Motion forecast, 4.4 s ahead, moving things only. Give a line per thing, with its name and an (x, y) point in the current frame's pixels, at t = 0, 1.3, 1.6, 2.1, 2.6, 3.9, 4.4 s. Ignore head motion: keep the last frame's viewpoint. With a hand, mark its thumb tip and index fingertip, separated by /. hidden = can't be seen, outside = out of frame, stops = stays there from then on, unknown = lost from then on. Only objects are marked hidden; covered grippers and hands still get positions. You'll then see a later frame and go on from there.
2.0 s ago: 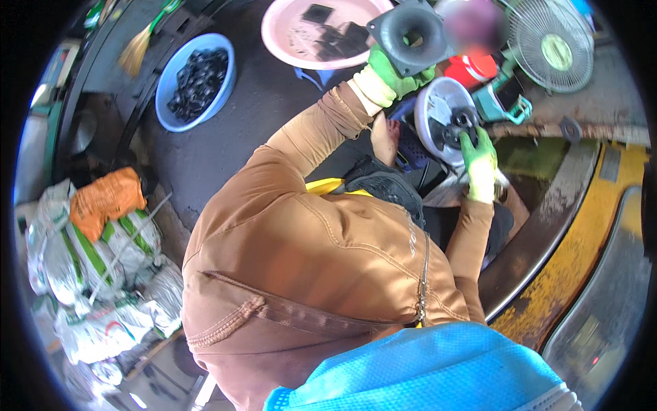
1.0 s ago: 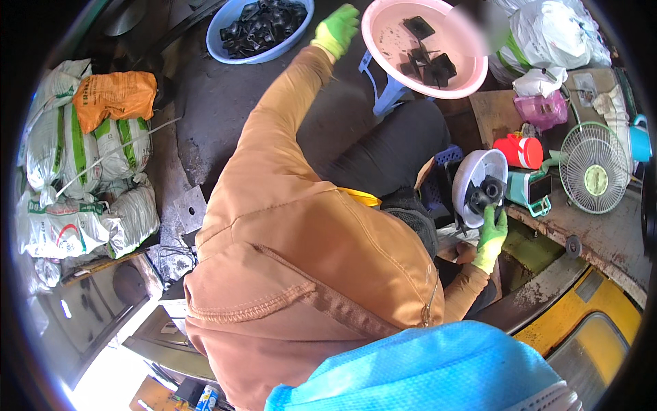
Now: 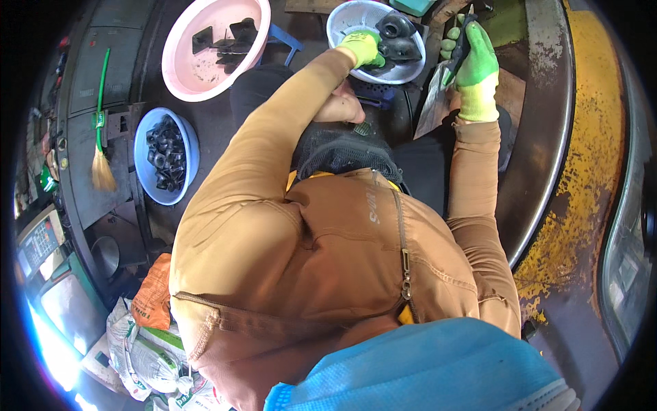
black plastic horn with square flange: (376, 62) (387, 91) (403, 48) (407, 64) (389, 81) (365, 121) (325, 34)
small green-handled trimming knife: (460, 48) hidden hidden hidden hidden hidden (447, 55)
left hand: (379, 63)/(378, 49) (377, 123)/(414, 96) (400, 75)/(427, 19) (422, 79)/(422, 41) (399, 99)/(416, 70) (360, 151)/(393, 125) outside
right hand: (472, 27)/(457, 19) (381, 102)/(370, 65) (382, 71)/(389, 32) (382, 72)/(391, 39) (378, 110)/(372, 64) (372, 140)/(355, 98) (452, 49)/(442, 31)

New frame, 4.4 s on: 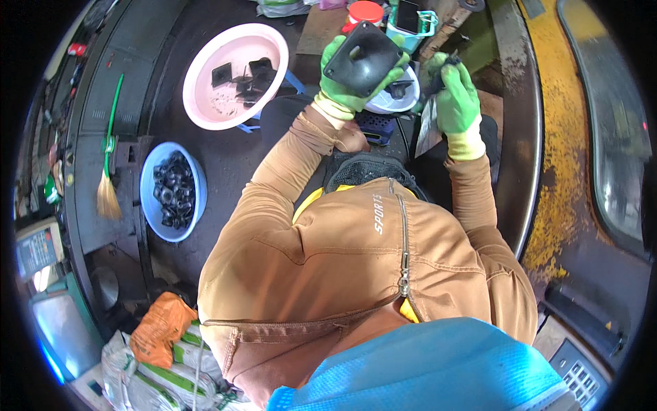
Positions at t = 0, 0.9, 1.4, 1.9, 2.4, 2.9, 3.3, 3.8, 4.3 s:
black plastic horn with square flange: (362, 60) (406, 39) (418, 56) (392, 60) (383, 85) (401, 87) (476, 72) (322, 67) (217, 104)
small green-handled trimming knife: (441, 74) (421, 82) hidden hidden hidden hidden hidden hidden hidden
yellow sliding machine door with window: (595, 128) (620, 151) (606, 116) hidden hidden hidden hidden hidden hidden
left hand: (341, 34)/(388, 33) (397, 25)/(432, 38) (410, 45)/(445, 61) (393, 49)/(422, 61) (369, 60)/(406, 83) (387, 58)/(417, 70) (460, 30)/(505, 55) (288, 54)/(338, 44) (210, 96)/(218, 96)
right hand: (444, 69)/(436, 57) (601, 344)/(607, 344) (643, 200)/(642, 189) unknown

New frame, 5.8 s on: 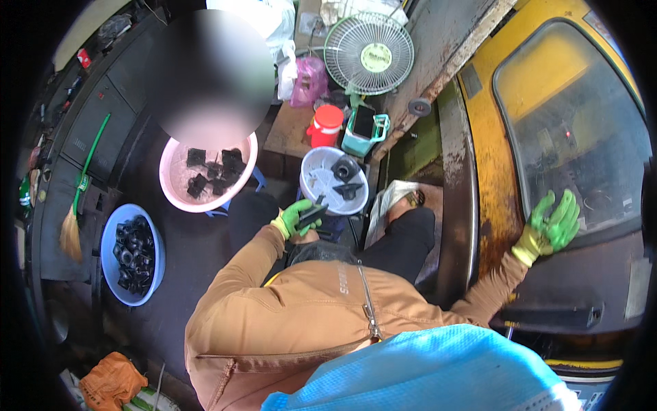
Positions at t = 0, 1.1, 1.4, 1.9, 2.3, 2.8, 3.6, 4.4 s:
black plastic horn with square flange: (311, 215) (305, 227) (306, 224) (306, 224) (305, 226) (304, 225) (307, 206) (355, 218)
small green-handled trimming knife: (318, 201) hidden hidden hidden hidden hidden (320, 185) hidden
yellow sliding machine door with window: (565, 144) (582, 188) stops
left hand: (306, 201)/(320, 211) (306, 212)/(315, 224) (306, 210)/(315, 221) (304, 210)/(314, 220) (304, 211)/(314, 222) (303, 212)/(312, 221) (298, 186)/(323, 194) (352, 207)/(366, 204)
right hand: (555, 193)/(568, 191) (573, 293)/(588, 279) (571, 316)/(590, 288) (570, 302)/(581, 273) (568, 296)/(578, 269) (565, 300)/(577, 273) (551, 287)/(563, 259) (379, 183)/(367, 173)

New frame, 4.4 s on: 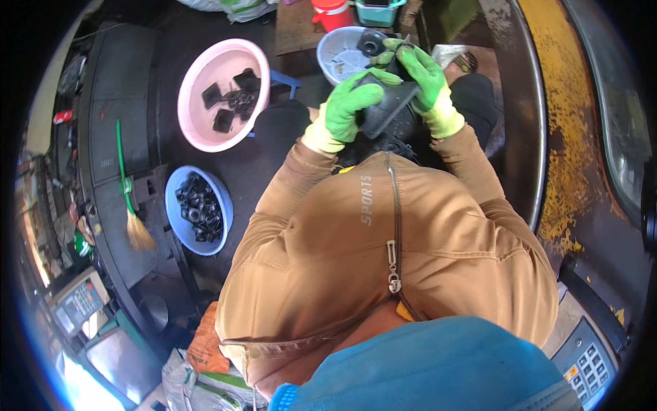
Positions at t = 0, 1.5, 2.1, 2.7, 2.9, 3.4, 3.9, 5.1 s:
black plastic horn with square flange: (385, 103) (398, 107) (398, 77) (401, 107) (402, 121) (252, 74) (244, 200) hidden
black plastic horn with square flange: (383, 67) (383, 67) (383, 67) (383, 67) (383, 67) (383, 67) (383, 67) (386, 52)
small green-handled trimming knife: hidden hidden hidden hidden hidden (383, 45) (400, 55) (430, 26)
left hand: (374, 92)/(394, 83) (401, 126)/(411, 93) (422, 99)/(400, 53) (405, 128)/(413, 95) (397, 148)/(416, 120) (267, 56)/(255, 47) (238, 199)/(238, 197) (379, 52)/(378, 49)
right hand: (405, 52)/(386, 45) (391, 129)/(374, 95) (381, 86)/(392, 51) (391, 121)/(378, 92) (389, 133)/(372, 103) (392, 41)/(385, 44) (401, 49)/(397, 57) (418, 17)/(420, 13)

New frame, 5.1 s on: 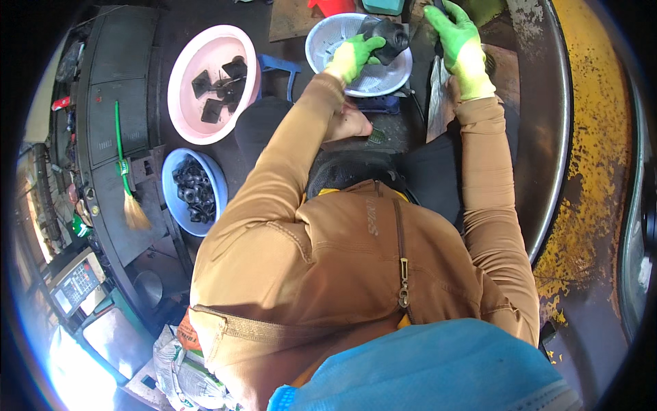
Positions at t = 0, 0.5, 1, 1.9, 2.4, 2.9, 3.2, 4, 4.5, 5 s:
black plastic horn with square flange: (388, 45) (335, 56) (352, 56) (360, 58) (361, 70) (362, 54) (362, 52) (364, 90) (366, 64) (366, 103)
small green-handled trimming knife: (440, 21) (381, 35) hidden hidden hidden hidden hidden hidden hidden hidden
left hand: (380, 45)/(380, 41) (359, 62)/(330, 19) (382, 61)/(350, 25) (384, 69)/(374, 32) (383, 84)/(380, 44) (364, 84)/(376, 29) (393, 67)/(372, 29) (370, 133)/(391, 93) (392, 81)/(381, 43) (370, 145)/(393, 109)
right hand: (426, 8)/(430, 3) (372, 27)/(360, 27) (398, 53)/(369, 36) (359, 72)/(357, 42) (361, 89)/(352, 49) (361, 77)/(355, 39) (355, 68)/(370, 26) (369, 106)/(354, 68) (353, 78)/(359, 39) (368, 103)/(349, 72)

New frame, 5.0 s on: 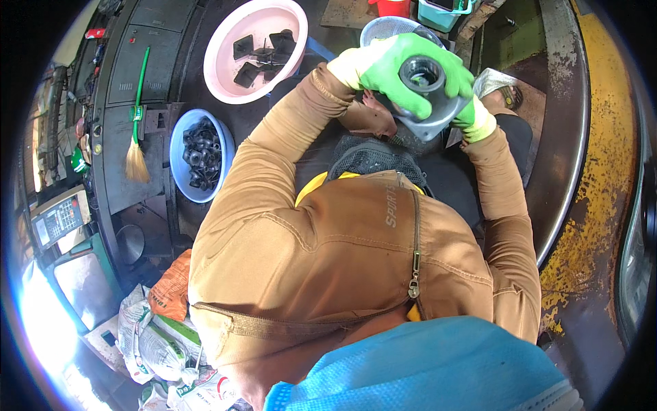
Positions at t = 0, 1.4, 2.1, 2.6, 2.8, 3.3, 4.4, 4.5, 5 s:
black plastic horn with square flange: (424, 86) (423, 94) (311, 7) (257, 158) (200, 172) hidden hidden hidden hidden
black plastic horn with square flange: hidden hidden (422, 44) (422, 44) (422, 44) (422, 44) (401, 51) (398, 45) (413, 48)
small green-handled trimming knife: hidden hidden hidden hidden hidden (469, 44) (444, 63) (439, 78) hidden
left hand: (424, 121)/(449, 96) (422, 128)/(447, 99) (334, 25)/(322, 8) (259, 161)/(251, 158) (221, 165)/(216, 163) (315, 39)/(320, 25) (428, 68)/(425, 30) (426, 63)/(417, 28) (437, 59)/(415, 27)
right hand: (419, 92)/(406, 63) (423, 110)/(410, 77) (419, 57)/(424, 53) (426, 71)/(437, 63) (430, 68)/(440, 64) (471, 32)/(465, 28) (439, 40)/(424, 32) (443, 36)/(422, 33) (404, 59)/(413, 35)

